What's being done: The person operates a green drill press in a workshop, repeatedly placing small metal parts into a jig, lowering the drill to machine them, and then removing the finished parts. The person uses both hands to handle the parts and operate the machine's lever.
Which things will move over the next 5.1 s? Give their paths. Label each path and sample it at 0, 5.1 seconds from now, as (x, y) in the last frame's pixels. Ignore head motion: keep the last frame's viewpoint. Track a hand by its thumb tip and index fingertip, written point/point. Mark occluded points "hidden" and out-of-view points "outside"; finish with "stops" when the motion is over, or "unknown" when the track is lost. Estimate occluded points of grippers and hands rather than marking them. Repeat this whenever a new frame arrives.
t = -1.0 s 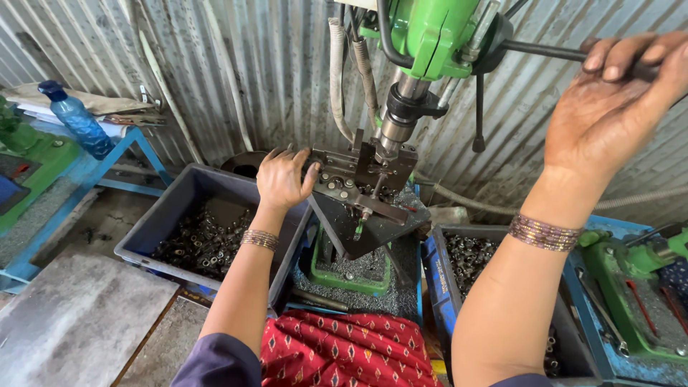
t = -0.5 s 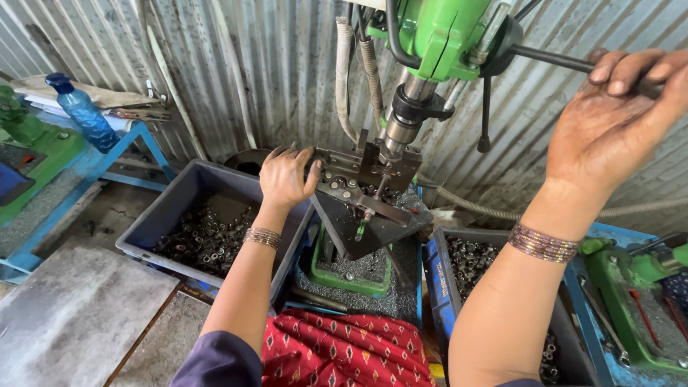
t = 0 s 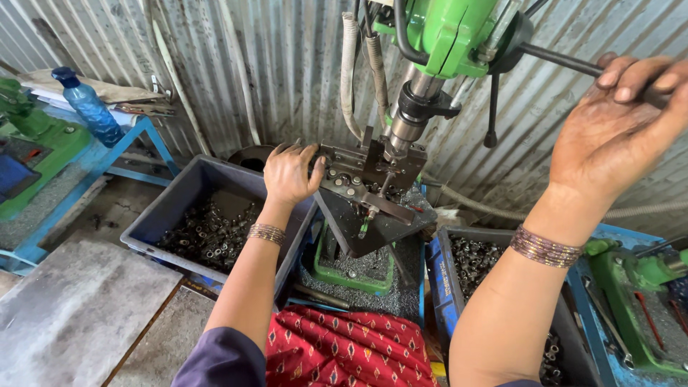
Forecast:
black drill press feed lever: (568, 62) (561, 16)
steel toggle clamp lever: (316, 180) (293, 209)
left hand: (322, 158)/(314, 147) (379, 168)/(409, 167)
right hand: outside/(630, 119) outside/(661, 9)

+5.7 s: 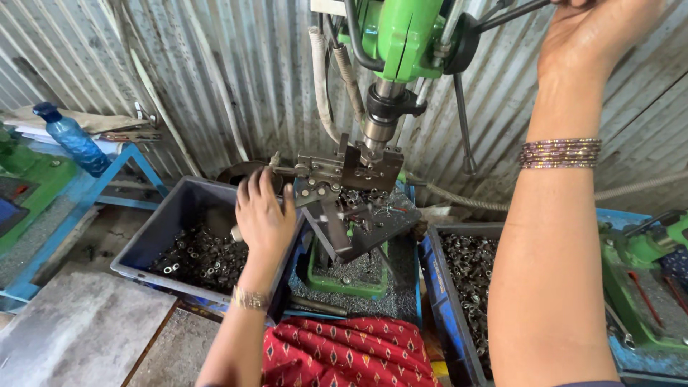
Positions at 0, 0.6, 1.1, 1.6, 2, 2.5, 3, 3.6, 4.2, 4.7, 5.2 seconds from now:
black drill press feed lever: (527, 23) (532, 35) (531, 42) (529, 48) (527, 49) (527, 53) (527, 58) (517, 76) (538, 10) (534, 10) (530, 10)
steel toggle clamp lever: (277, 209) (306, 194) (307, 194) (307, 195) (308, 195) (307, 195) (307, 196) (306, 192) (282, 227) stops
left hand: (294, 187)/(272, 167) (313, 177)/(302, 145) (311, 177)/(302, 145) (311, 175)/(303, 144) (310, 174)/(303, 144) (309, 175)/(303, 143) (310, 176)/(304, 144) (321, 183)/(306, 145) (359, 172)/(382, 166) (270, 179)/(300, 156) (392, 224)/(377, 226)

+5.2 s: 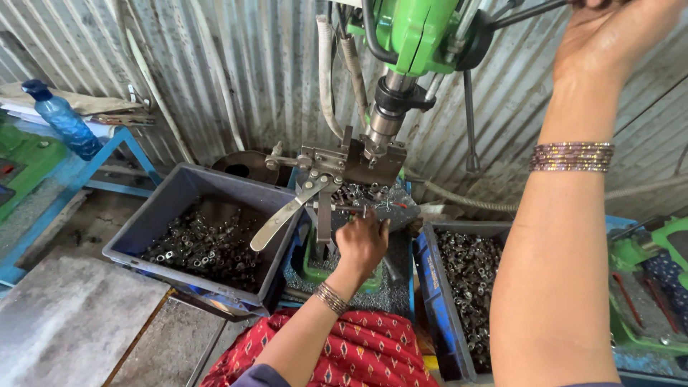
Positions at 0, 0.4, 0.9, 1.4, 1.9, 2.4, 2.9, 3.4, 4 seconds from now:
black drill press feed lever: (534, 12) (533, 13) (532, 14) (532, 16) (536, 13) (533, 13) (542, 28) (537, 41) (534, 47)
steel toggle clamp lever: (283, 216) (283, 216) (283, 216) (283, 216) (283, 216) (278, 203) (304, 182) stops
small metal part: hidden (389, 196) (368, 175) (369, 180) (371, 171) (372, 170) hidden hidden hidden
left hand: (387, 220)/(373, 221) (402, 207)/(393, 203) (374, 179)/(354, 170) (374, 184)/(353, 176) (376, 173)/(372, 176) (285, 170)/(262, 153) (312, 155)/(301, 139) (307, 153)/(299, 140) (301, 154)/(296, 143)
right hand: outside outside/(624, 17) outside/(624, 17) outside/(623, 17) outside/(633, 17) outside/(628, 17) (682, 17)/(620, 45) (669, 56)/(605, 80) (657, 72)/(596, 95)

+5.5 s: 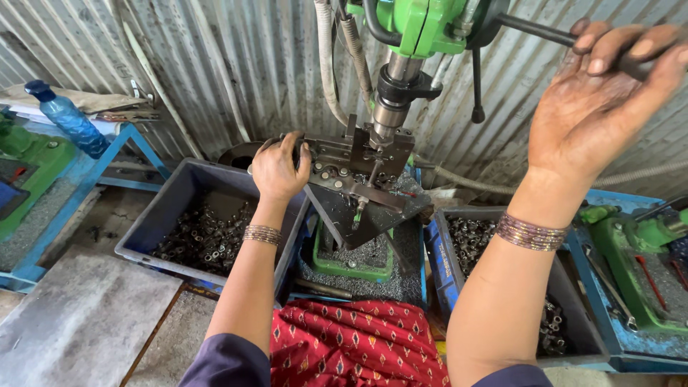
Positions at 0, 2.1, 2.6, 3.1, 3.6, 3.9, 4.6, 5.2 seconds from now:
black drill press feed lever: (546, 33) hidden hidden outside outside outside stops
steel toggle clamp lever: (308, 175) (285, 206) (285, 206) (285, 206) (285, 206) (285, 206) (285, 206) (299, 176)
small metal part: hidden hidden hidden hidden hidden (383, 169) (369, 157) (371, 156)
left hand: (304, 145)/(299, 135) (390, 221)/(379, 200) (363, 201)/(367, 188) (387, 200)/(389, 189) (395, 208)/(387, 196) (386, 173)/(386, 166) (372, 156)/(392, 161) (310, 157)/(293, 121)

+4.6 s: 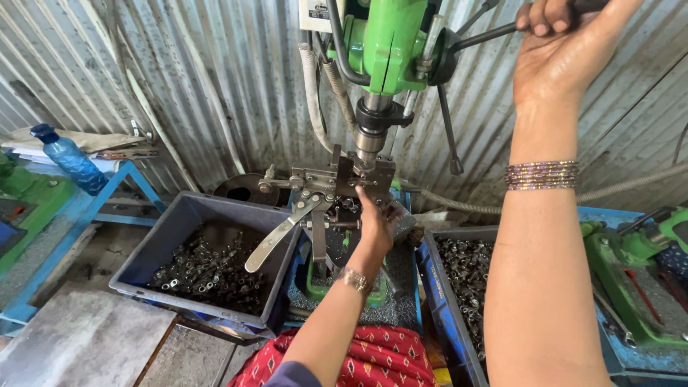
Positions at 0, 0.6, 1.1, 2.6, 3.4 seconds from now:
black drill press feed lever: (491, 34) (492, 34) (500, 53) (502, 65) (488, 95)
steel toggle clamp lever: (277, 235) (293, 205) (299, 203) stops
left hand: (362, 182)/(382, 187) (302, 186)/(285, 153) (308, 187)/(293, 156) stops
right hand: outside/(572, 27) outside/(574, 21) (642, 54)/(575, 76) (626, 86)/(568, 111) (596, 122)/(550, 144)

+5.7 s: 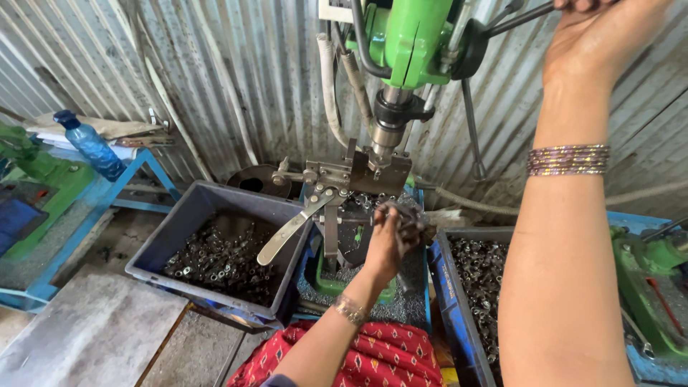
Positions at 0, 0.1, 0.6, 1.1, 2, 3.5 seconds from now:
black drill press feed lever: hidden (524, 19) (523, 21) (519, 23) (513, 25) (520, 53)
steel toggle clamp lever: (289, 229) (289, 229) (289, 229) (289, 229) (305, 194) (310, 194)
small metal part: (385, 207) (377, 198) (365, 174) (371, 179) (374, 176) hidden
left hand: (392, 214)/(392, 207) (382, 199)/(381, 193) (368, 174)/(354, 172) (370, 177)/(375, 171) (309, 172)/(295, 146) (310, 171)/(305, 149)

